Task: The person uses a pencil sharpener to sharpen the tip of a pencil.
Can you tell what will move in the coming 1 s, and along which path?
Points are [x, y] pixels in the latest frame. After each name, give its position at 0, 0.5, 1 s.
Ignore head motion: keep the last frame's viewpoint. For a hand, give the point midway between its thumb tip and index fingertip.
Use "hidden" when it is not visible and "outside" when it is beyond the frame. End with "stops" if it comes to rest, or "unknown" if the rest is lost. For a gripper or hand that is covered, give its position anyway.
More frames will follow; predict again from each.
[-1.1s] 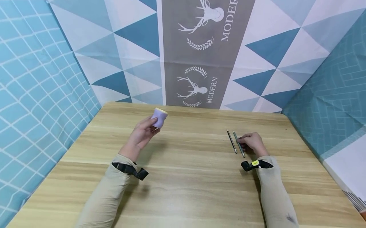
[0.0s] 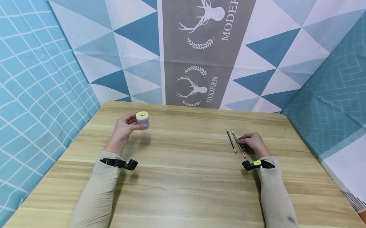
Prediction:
purple pencil sharpener with yellow top: [143, 120] [147, 129] [148, 133]
left hand: [139, 121] [143, 130] [144, 134]

